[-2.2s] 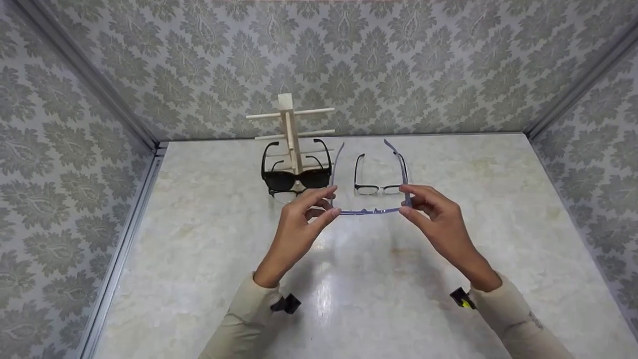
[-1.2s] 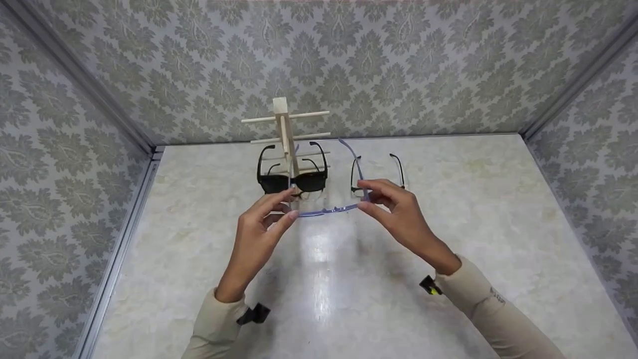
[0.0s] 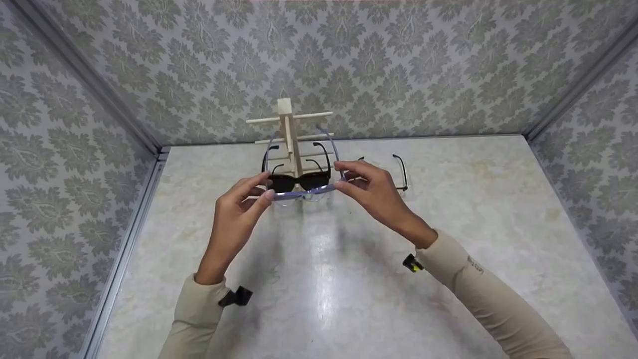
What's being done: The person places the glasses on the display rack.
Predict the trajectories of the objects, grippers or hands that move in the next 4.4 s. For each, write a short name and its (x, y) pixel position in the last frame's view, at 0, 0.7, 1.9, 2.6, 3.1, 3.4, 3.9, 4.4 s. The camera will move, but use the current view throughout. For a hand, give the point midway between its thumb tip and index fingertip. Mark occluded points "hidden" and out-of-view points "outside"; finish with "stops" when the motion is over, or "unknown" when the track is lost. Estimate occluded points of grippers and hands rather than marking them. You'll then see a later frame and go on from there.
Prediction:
purple-framed glasses: (304, 193) (297, 179) (293, 162) stops
left hand: (267, 180) (259, 164) (255, 148) (255, 149) (255, 150) (253, 148) (234, 161) (247, 185)
right hand: (328, 173) (321, 159) (315, 148) (314, 149) (313, 149) (314, 148) (337, 152) (353, 164)

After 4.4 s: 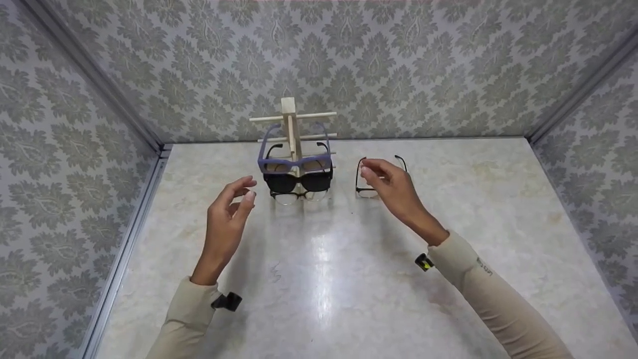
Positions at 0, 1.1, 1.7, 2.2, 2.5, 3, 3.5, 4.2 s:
left hand: (249, 183) (306, 211) (319, 219) (326, 219) (331, 219) (334, 217) (344, 206) (352, 194)
right hand: (356, 164) (401, 183) (408, 191) (410, 195) (412, 197) (411, 195) (407, 192) (400, 185)

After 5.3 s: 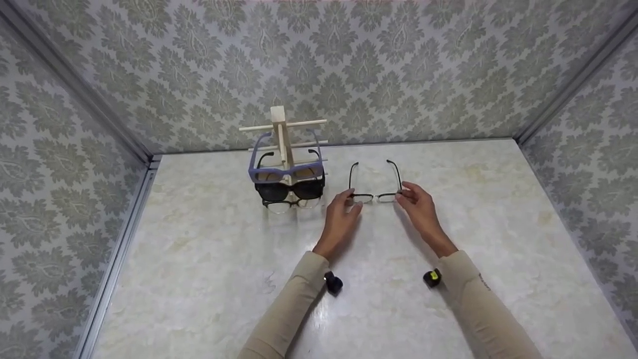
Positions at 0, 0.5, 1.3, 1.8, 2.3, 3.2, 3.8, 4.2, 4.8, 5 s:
black half-rim glasses: (376, 196) (372, 198) (374, 206) (378, 208) (380, 207) (378, 202) (375, 194) (373, 186) (365, 179) (359, 175)
left hand: (351, 194) (347, 194) (344, 199) (347, 200) (348, 200) (341, 194) (337, 185) (334, 178) (325, 169) (318, 166)
right hand: (393, 186) (389, 191) (392, 202) (398, 202) (401, 200) (401, 195) (401, 185) (402, 177) (396, 169) (391, 165)

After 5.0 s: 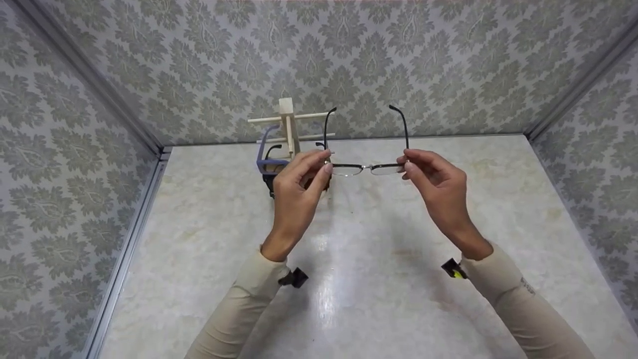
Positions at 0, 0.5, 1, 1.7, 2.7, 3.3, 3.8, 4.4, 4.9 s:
black half-rim glasses: (366, 167) (349, 159) (329, 154) (304, 148) (291, 139) (289, 142) stops
left hand: (325, 158) (305, 152) (283, 148) (261, 143) (248, 131) (249, 134) (249, 137) (246, 137) (240, 157)
right hand: (398, 158) (379, 149) (357, 142) (334, 135) (320, 129) (320, 132) (320, 134) (324, 134) (364, 149)

